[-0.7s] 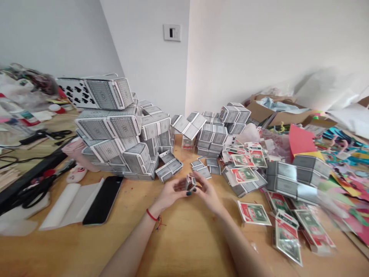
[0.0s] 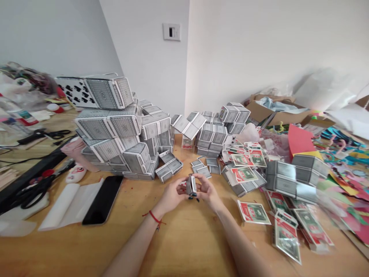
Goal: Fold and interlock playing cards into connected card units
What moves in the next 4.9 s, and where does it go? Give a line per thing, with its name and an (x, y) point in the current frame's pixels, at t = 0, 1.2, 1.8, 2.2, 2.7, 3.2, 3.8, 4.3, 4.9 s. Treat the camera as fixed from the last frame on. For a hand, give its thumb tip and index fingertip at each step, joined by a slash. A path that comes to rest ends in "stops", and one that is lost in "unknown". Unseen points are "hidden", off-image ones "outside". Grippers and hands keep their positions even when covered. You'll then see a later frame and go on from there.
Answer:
interlocked folded playing card unit: (191, 186) (189, 185) (187, 186) (185, 186) (178, 181) (176, 180) (177, 181) (178, 184) (175, 180)
red diamonds playing card: hidden hidden hidden hidden (189, 184) (191, 183) (193, 181) (192, 186) (194, 177)
left hand: (191, 197)/(190, 179) (184, 193)/(189, 177) (185, 193)/(191, 179) (180, 181)/(181, 190) (175, 177)/(174, 185) (173, 176)/(173, 183) (173, 176)/(173, 183) (174, 178)/(173, 186) (171, 174)/(171, 183)
right hand: (194, 195)/(193, 176) (194, 183)/(192, 189) (190, 189)/(188, 191) (187, 191)/(187, 193) (189, 188)/(193, 180) (199, 184)/(201, 188) (202, 181)/(205, 189) (200, 184)/(203, 194) (205, 178)/(201, 176)

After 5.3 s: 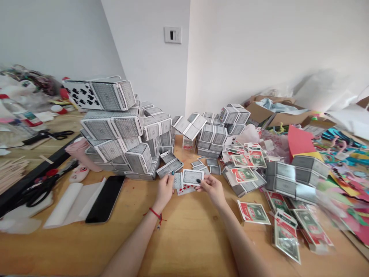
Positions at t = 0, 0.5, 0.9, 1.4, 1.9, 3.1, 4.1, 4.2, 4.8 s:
red diamonds playing card: (193, 178) (192, 182) (191, 182) (191, 184) (189, 185) (189, 177) (188, 183) stops
left hand: (173, 175)/(174, 183) (173, 175)/(173, 184) (173, 176)/(174, 181) (176, 178)/(177, 176) (178, 180)/(179, 178) (169, 175)/(169, 171) (171, 176)/(172, 174) stops
right hand: (200, 181)/(199, 180) (199, 184)/(197, 185) (198, 184)/(196, 184) (198, 186)/(195, 185) (193, 187)/(191, 189) (197, 187)/(199, 171) (195, 193)/(195, 175) (195, 194)/(194, 176) (196, 196)/(194, 178)

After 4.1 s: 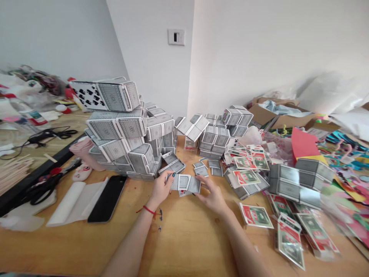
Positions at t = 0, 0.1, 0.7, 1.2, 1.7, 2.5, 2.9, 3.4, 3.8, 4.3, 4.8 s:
interlocked folded playing card unit: (175, 182) (175, 182) (175, 184) (183, 188) (184, 189) (178, 176) (178, 175) (178, 175) (180, 177) (181, 178) (181, 182)
red diamonds playing card: (184, 193) (184, 193) hidden hidden hidden (189, 187) (194, 187) (203, 175) (204, 176) (203, 177) (202, 181)
left hand: (173, 177)/(174, 175) (173, 177)/(174, 175) (174, 178)/(174, 177) (178, 181)/(180, 180) (179, 182)/(181, 181) (168, 174)/(168, 170) (168, 172)/(168, 170) (168, 172)/(168, 171) (170, 174)/(170, 172) stops
right hand: (197, 194)/(197, 176) (197, 195)/(196, 177) (198, 197)/(196, 180) (196, 200)/(193, 182) (194, 200)/(191, 183) (193, 190)/(196, 176) (202, 183)/(202, 183) (211, 178)/(211, 172) (211, 178)/(211, 172) (210, 179)/(210, 174) (207, 182)/(209, 180)

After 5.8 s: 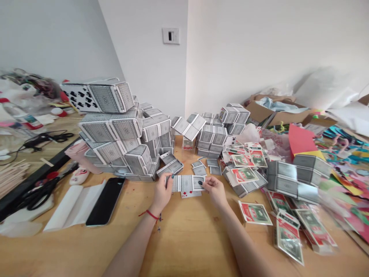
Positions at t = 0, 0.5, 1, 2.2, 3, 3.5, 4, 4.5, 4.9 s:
interlocked folded playing card unit: (180, 183) (180, 182) (186, 187) (189, 189) (180, 179) stops
folded gray-backed playing card: (200, 171) (200, 171) (200, 171) (200, 171) (200, 171) (200, 171) (204, 173) (197, 182) (197, 185)
left hand: (171, 179)/(172, 176) (172, 180)/(173, 176) (177, 185)/(178, 180) (181, 184)/(181, 184) (180, 182)/(183, 177) (180, 184)/(186, 175) (176, 179)/(187, 180) stops
right hand: (201, 183)/(204, 183) (203, 181)/(203, 176) (194, 185)/(195, 174) (200, 181)/(200, 194) (193, 190)/(191, 177) (201, 174)/(206, 169) (206, 178)/(206, 174) (203, 182)/(201, 180) (199, 184)/(198, 183)

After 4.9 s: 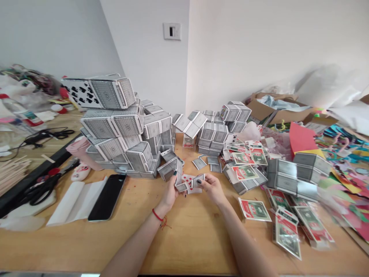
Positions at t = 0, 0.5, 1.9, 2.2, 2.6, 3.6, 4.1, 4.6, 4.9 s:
interlocked folded playing card unit: (180, 177) (180, 177) (178, 175) (177, 176) (180, 178) (164, 180) (168, 183) (169, 183) (175, 182)
folded gray-backed playing card: (198, 182) (194, 183) (190, 188) (190, 190) (189, 190) hidden hidden hidden hidden
left hand: (177, 174)/(185, 175) (178, 174)/(186, 181) (175, 176)/(182, 175) (175, 176)/(181, 175) (178, 178)/(181, 186) (169, 180)/(166, 174) (169, 173)/(168, 170) (172, 175)/(171, 172) (182, 184)/(181, 173)
right hand: (200, 181)/(199, 180) (196, 184)/(195, 182) (187, 193)/(187, 191) (187, 194)/(187, 191) (187, 194)/(185, 192) (182, 198)/(175, 190) (177, 202)/(177, 185) (177, 202)/(178, 186) (181, 202)/(185, 179)

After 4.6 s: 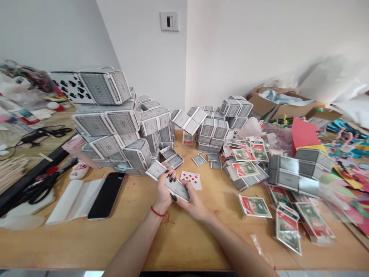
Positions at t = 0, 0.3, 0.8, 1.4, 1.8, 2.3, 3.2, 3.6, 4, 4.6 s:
interlocked folded playing card unit: (168, 181) (174, 179) (175, 178) (175, 176) (176, 174) (183, 178) (177, 176) stops
red diamonds playing card: (191, 179) (191, 179) (189, 179) (196, 178) (199, 173) (204, 171) (196, 179) (194, 179) (192, 183) (191, 183)
left hand: (172, 173)/(170, 170) (182, 182)/(181, 171) unknown
right hand: (177, 200)/(178, 184) (181, 200)/(185, 177) (199, 179)/(190, 174) (197, 177)/(196, 177) (207, 170)/(201, 171) (209, 171)/(211, 167) (201, 178)/(201, 179) (200, 180)/(198, 182) (198, 181)/(195, 184) (197, 182)/(193, 185)

